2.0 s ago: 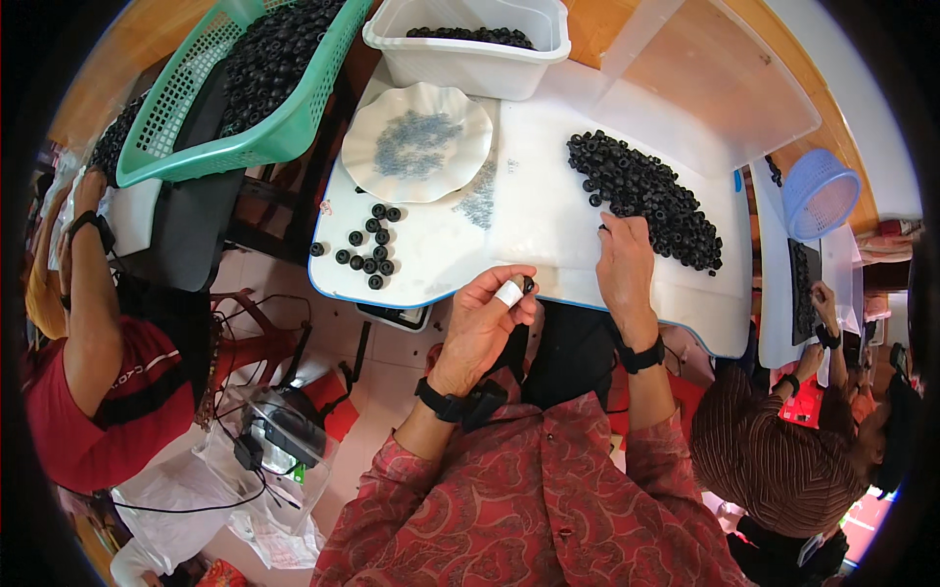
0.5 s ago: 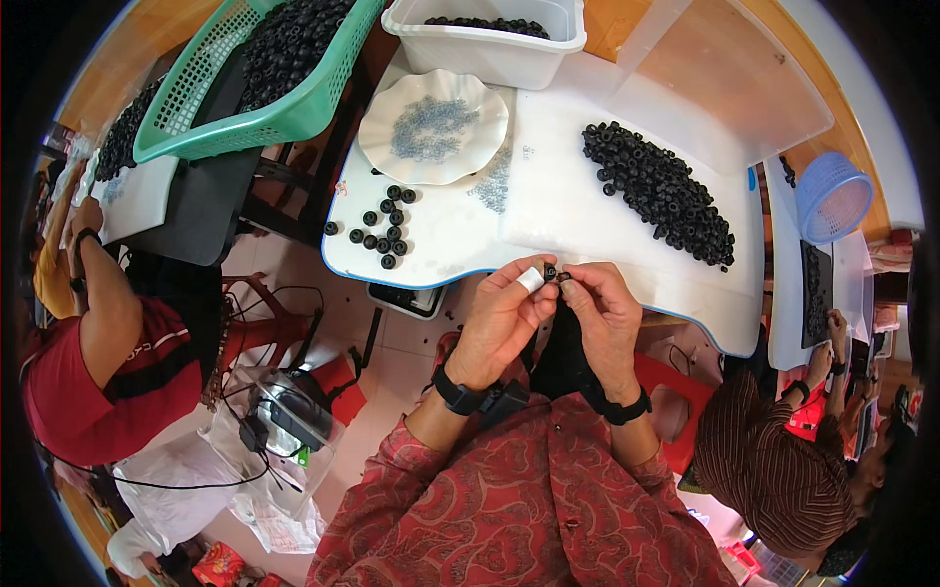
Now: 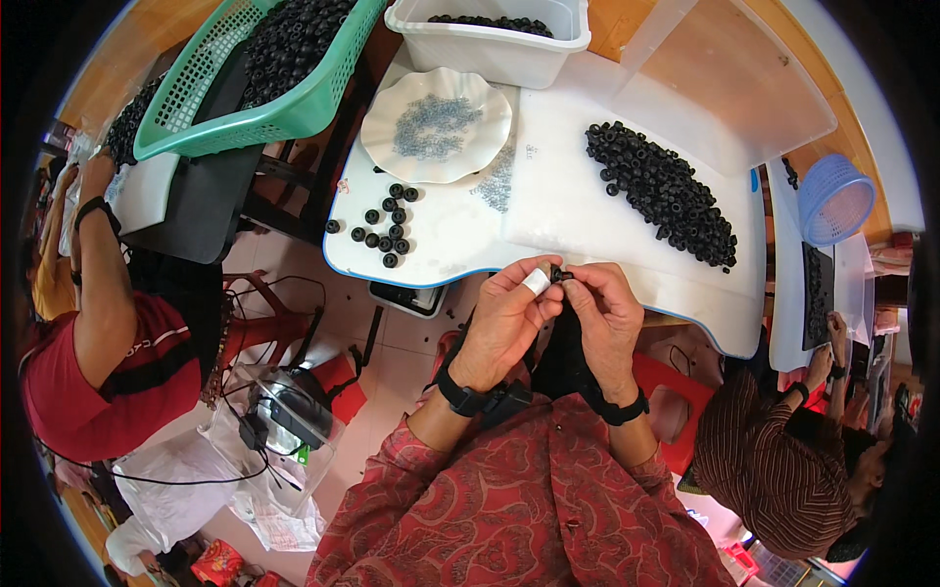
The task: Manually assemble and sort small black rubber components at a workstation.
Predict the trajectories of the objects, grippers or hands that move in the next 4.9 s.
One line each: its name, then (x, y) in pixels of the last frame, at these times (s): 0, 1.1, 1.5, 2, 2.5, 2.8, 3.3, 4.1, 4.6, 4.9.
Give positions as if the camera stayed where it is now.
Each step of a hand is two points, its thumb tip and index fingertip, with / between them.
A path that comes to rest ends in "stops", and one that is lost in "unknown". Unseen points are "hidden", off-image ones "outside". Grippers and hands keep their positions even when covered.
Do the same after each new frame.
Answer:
small black rubber ring: (567, 276) (566, 283) (564, 288) (562, 289) (560, 293) (559, 291) (557, 293) (554, 290) (557, 291) (561, 293)
right hand: (571, 285)/(574, 270) (570, 293)/(573, 278) (566, 298)/(568, 283) (564, 298)/(566, 290) (562, 302)/(562, 290) (561, 302)/(560, 288) (560, 300)/(562, 290) (556, 299)/(564, 291) (560, 299)/(567, 292) (558, 305)/(567, 269)

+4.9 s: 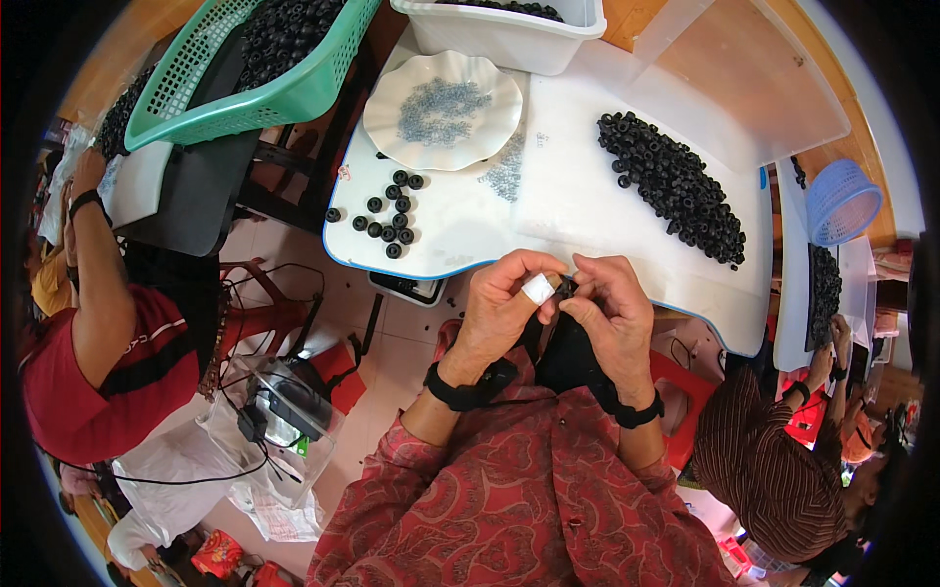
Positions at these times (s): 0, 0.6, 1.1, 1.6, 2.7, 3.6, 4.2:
round black cap: (566, 285) (568, 290) (578, 291) (585, 298) (569, 294) (581, 294) (589, 306)
small black rubber ring: (571, 288) (572, 293) (579, 291) (585, 298) (573, 296) (581, 294) (589, 306)
left hand: (552, 277)/(560, 265) (557, 280)/(556, 259) (582, 333)/(581, 260) (590, 335)/(590, 274) (562, 294)/(573, 270) (573, 312)/(577, 268) (588, 337)/(601, 281)
right hand: (568, 299)/(579, 263) (564, 307)/(568, 271) (576, 308)/(581, 276) (580, 314)/(587, 291) (563, 313)/(573, 281) (577, 312)/(583, 280) (585, 322)/(592, 295)

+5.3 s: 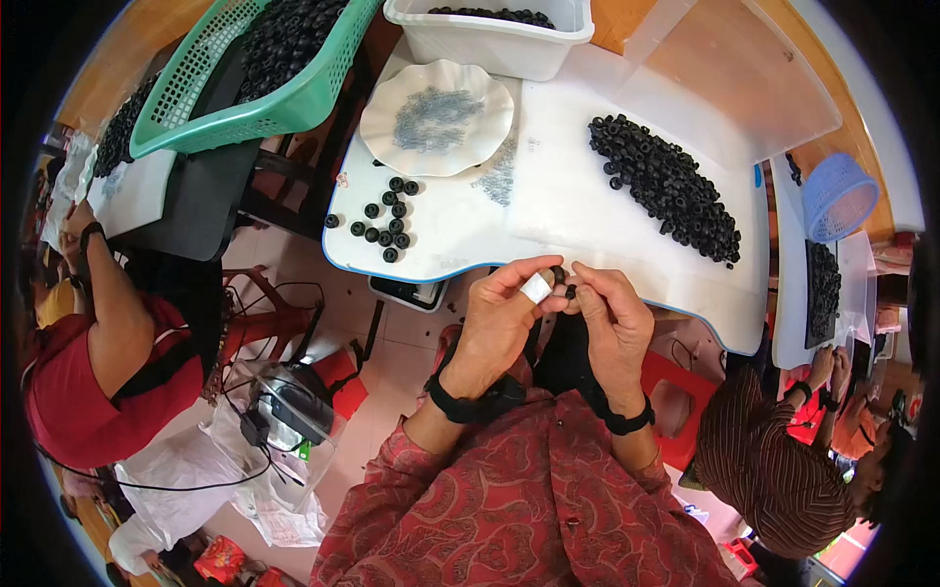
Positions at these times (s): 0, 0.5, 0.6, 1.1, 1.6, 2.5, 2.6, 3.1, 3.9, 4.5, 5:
round black cap: (557, 273) (548, 265) (545, 260) (547, 261) (542, 257) (542, 263) (543, 266) (550, 270) stops
left hand: (546, 280)/(556, 259) (539, 271)/(545, 253) (535, 266)/(540, 250) (543, 269)/(540, 247) (535, 266)/(539, 241) (533, 271)/(540, 252) (531, 268)/(543, 252) (537, 275)/(546, 253) (540, 285)/(550, 268) (534, 280)/(546, 265) (536, 276)/(550, 263)
right hand: (580, 291)/(579, 266) (577, 291)/(581, 265) (572, 296)/(574, 275) (562, 285)/(567, 273) (579, 279)/(580, 269) (576, 288)/(578, 275) (576, 288)/(578, 275) (570, 289)/(569, 276) (561, 293)/(566, 289) (581, 284)/(568, 271) (578, 289)/(571, 269)

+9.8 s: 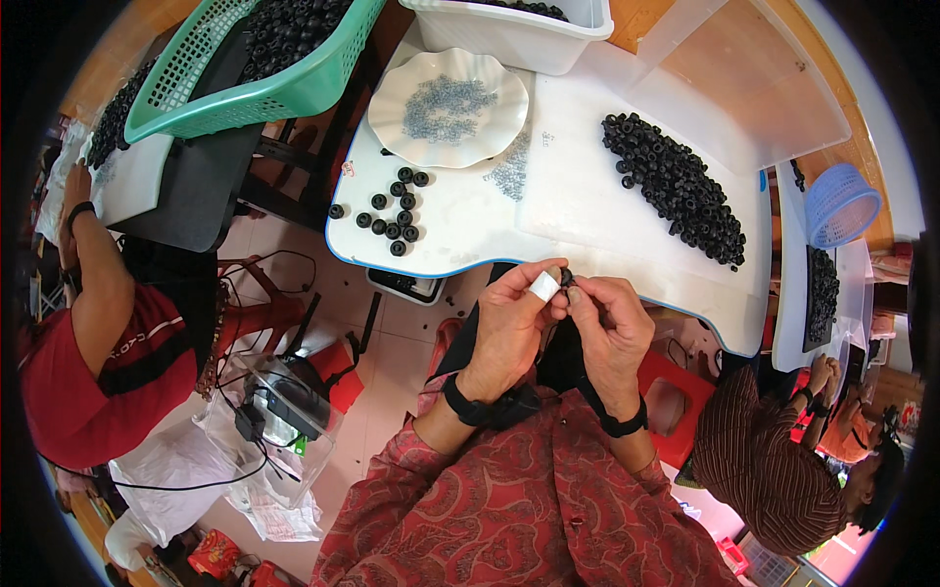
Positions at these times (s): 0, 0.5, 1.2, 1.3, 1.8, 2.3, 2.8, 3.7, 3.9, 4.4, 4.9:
round black cap: (566, 276) (569, 280) (584, 292) (587, 295) (592, 306) (582, 298) (588, 324) (588, 338) (595, 335) (605, 342) (617, 339)
small black rubber ring: (571, 283) (573, 284) (588, 298) (590, 301) (594, 313) (586, 307) (592, 330) (593, 342) (600, 339) (605, 342) (617, 339)
left hand: (552, 275)/(563, 263) (557, 281)/(567, 265) (570, 295)/(582, 275) (575, 297)/(585, 275) (578, 303)/(587, 290) (568, 298)/(574, 281) (574, 324)/(585, 305) (578, 336)/(582, 306) (578, 338)/(586, 297) (599, 373)/(611, 318) (615, 365)/(631, 312)
right hand: (578, 294)/(582, 280) (583, 297)/(585, 284) (591, 313)/(597, 298) (591, 315)/(599, 302) (600, 326)/(606, 317) (584, 327)/(597, 311) (595, 343)/(603, 331) (581, 357)/(595, 331) (587, 354)/(601, 324) (598, 356)/(610, 330) (613, 350)/(619, 334)

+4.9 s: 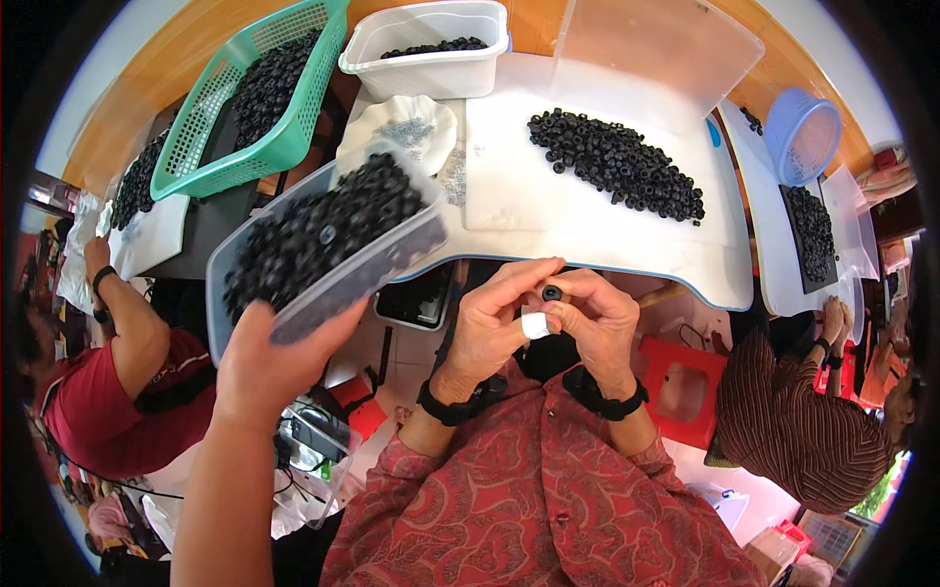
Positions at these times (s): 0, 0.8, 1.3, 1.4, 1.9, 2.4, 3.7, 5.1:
round black cap: (552, 293) (556, 289) (548, 286) (548, 283) (540, 278) (544, 269) (531, 259) (534, 257)
small black rubber ring: (552, 293) (556, 289) (550, 285) (550, 283) (545, 280) (548, 269) (551, 267) (561, 260)
left hand: (559, 320)/(560, 266) (560, 316)/(558, 266) (540, 285)/(553, 258) (535, 283)/(548, 257) (529, 285)/(534, 253) (534, 277)/(542, 251) (519, 260)/(529, 244) (522, 261)/(536, 244)
right hand: (550, 304)/(552, 288) (555, 301)/(559, 284) (546, 301)/(547, 273) (546, 301)/(547, 270) (539, 297)/(540, 265) (547, 282)/(554, 251) (557, 270)/(553, 256) (565, 266)/(562, 245)

